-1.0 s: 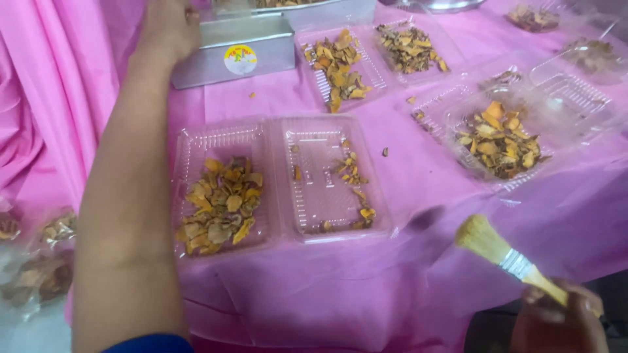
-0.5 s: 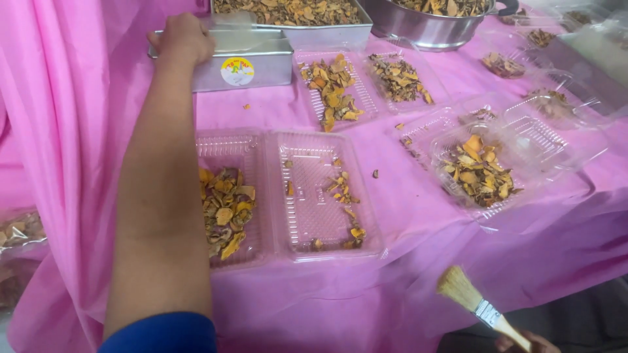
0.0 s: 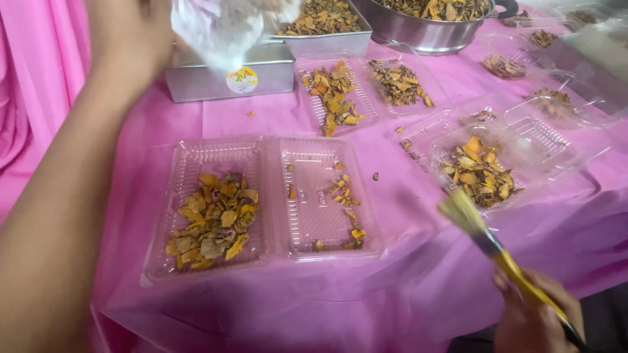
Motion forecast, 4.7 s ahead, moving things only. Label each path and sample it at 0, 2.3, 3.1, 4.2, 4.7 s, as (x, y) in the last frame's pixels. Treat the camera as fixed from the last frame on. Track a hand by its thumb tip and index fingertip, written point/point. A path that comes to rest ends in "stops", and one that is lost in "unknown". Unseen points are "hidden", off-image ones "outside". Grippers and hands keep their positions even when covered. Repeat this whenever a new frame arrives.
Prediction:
yellow-handled paintbrush: (500, 257) (396, 193) stops
small clear plastic zip bag: (231, 27) (345, 249) (368, 277) (345, 268) (354, 276)
left hand: (153, 12)/(162, 16) (275, 245)/(272, 283) (345, 308)/(308, 282) (323, 283)/(308, 320) (290, 288)/(283, 285)
right hand: (524, 296)/(529, 281) (396, 257)/(410, 234) (411, 271)/(436, 261) (409, 269)/(403, 264) (410, 278)/(400, 269)

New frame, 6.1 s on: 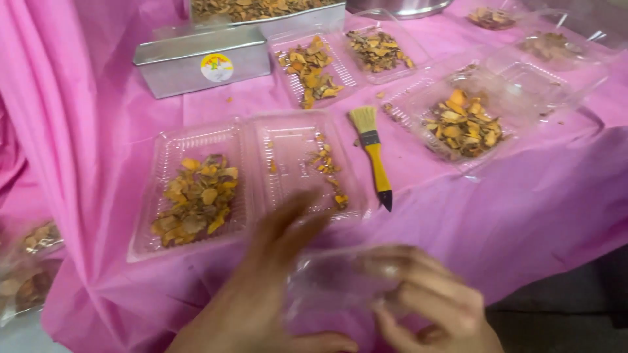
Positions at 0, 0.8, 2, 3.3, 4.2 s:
small clear plastic zip bag: (339, 284) (397, 101) (440, 90) (441, 73) (357, 115)
bunch of dried orange root slices: (462, 126) (462, 126) (462, 126) (462, 126) (433, 119)
left hand: (351, 346)/(327, 213) (411, 136)/(398, 65) (457, 121)/(448, 70) (464, 98)/(451, 37) (360, 148)/(354, 81)
right hand: (371, 298)/(380, 308) (468, 149)/(437, 117) (481, 65)/(467, 60) (459, 21)/(432, 33) (429, 135)/(417, 105)

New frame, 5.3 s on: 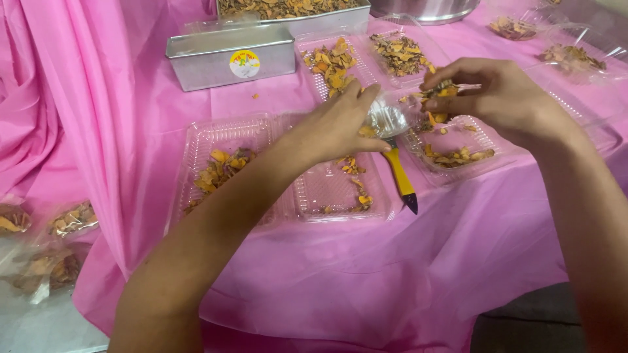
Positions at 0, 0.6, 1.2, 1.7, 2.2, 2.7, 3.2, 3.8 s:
small clear plastic zip bag: (385, 120) (408, 106) (437, 98) (451, 95) (456, 87) (443, 77) (435, 77) (361, 51)
bunch of dried orange root slices: (439, 96) (437, 97) (460, 77) (471, 86) (462, 87) (443, 80) (431, 88) (351, 67)
left hand: (389, 153)/(378, 94) (416, 140)/(408, 77) (450, 124)/(433, 70) (455, 129)/(441, 63) (464, 119)/(453, 56) (463, 107)/(435, 45) (464, 110)/(444, 29) (412, 45)/(369, 63)
right hand: (430, 109)/(425, 90) (430, 100)/(420, 89) (474, 53)/(467, 57) (484, 52)/(459, 58) (493, 24)/(469, 28) (478, 60)/(470, 31) (498, 17)/(448, 44) (423, 134)/(424, 116)

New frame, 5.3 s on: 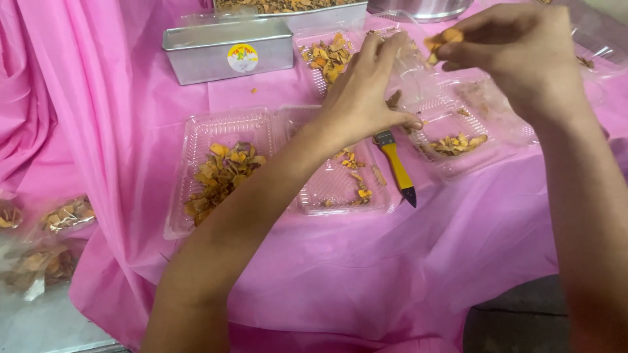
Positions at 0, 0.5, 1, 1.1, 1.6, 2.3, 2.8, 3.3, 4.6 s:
small clear plastic zip bag: (407, 86) (407, 92) (407, 112) (410, 115) (403, 110) (409, 106) (412, 105) (413, 101) (373, 90)
bunch of dried orange root slices: (394, 101) (400, 101) (399, 119) (401, 122) (395, 117) (399, 114) (406, 112) (409, 108) (363, 97)
left hand: (421, 128)/(402, 35) (425, 133)/(405, 40) (418, 150)/(408, 63) (421, 153)/(410, 69) (412, 134)/(405, 73) (420, 145)/(407, 58) (424, 150)/(412, 61) (441, 141)/(418, 45) (409, 117)/(377, 52)
right hand: (436, 50)/(441, 36) (436, 57)/(429, 54) (439, 160)/(434, 141) (432, 159)/(432, 139) (420, 162)/(408, 159) (441, 69)/(440, 53) (428, 88)/(414, 83) (476, 86)/(453, 83) (419, 140)/(412, 141)

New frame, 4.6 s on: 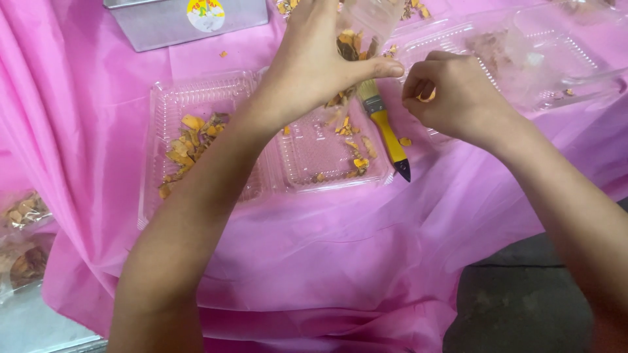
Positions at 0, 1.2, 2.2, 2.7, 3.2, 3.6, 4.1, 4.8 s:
small clear plastic zip bag: (361, 41) (369, 55) (376, 63) (381, 72) (383, 74) (381, 76) (382, 76) (373, 52)
bunch of dried orange root slices: (350, 51) (358, 68) (367, 77) (368, 83) (370, 85) (369, 87) (370, 88) (369, 63)
left hand: (404, 72)/outside (406, 98)/outside (409, 119)/outside (401, 122)/(393, 8) (400, 123)/(394, 13) (398, 125)/(392, 18) (403, 121)/(392, 14) (414, 85)/outside
right hand: (415, 100)/(408, 101) (416, 143)/(407, 143) (437, 10)/(426, 2) (427, 111)/(420, 76) (408, 122)/(396, 116) (418, 120)/(417, 104) (416, 44)/(418, 23) (478, 81)/(451, 77)

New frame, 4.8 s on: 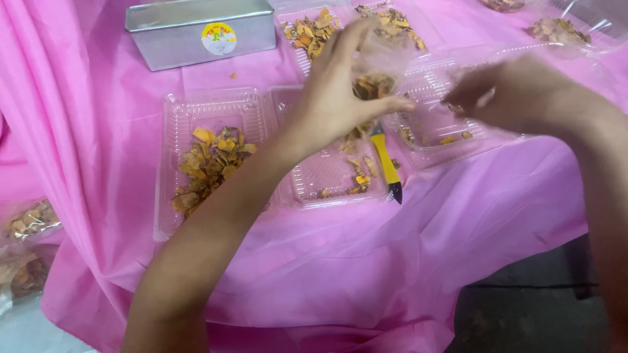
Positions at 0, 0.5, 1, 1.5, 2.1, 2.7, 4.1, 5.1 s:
small clear plastic zip bag: (375, 80) (378, 99) (379, 102) (379, 103) (377, 104) (381, 107) (377, 90) (386, 118)
bunch of dried orange root slices: (371, 90) (372, 108) (374, 110) (372, 111) (372, 112) (374, 114) (376, 99) (386, 125)
left hand: (413, 111)/(377, 19) (408, 132)/(383, 48) (402, 133)/(383, 52) (405, 138)/(385, 55) (403, 138)/(385, 54) (404, 139)/(387, 53) (378, 47)/(406, 26) (395, 73)/(386, 74)
right hand: (471, 108)/(446, 103) (439, 110)/(436, 101) (424, 168)/(412, 128) (413, 161)/(402, 149) (409, 161)/(409, 137) (409, 143)/(408, 134) (431, 53)/outside (419, 87)/(427, 84)

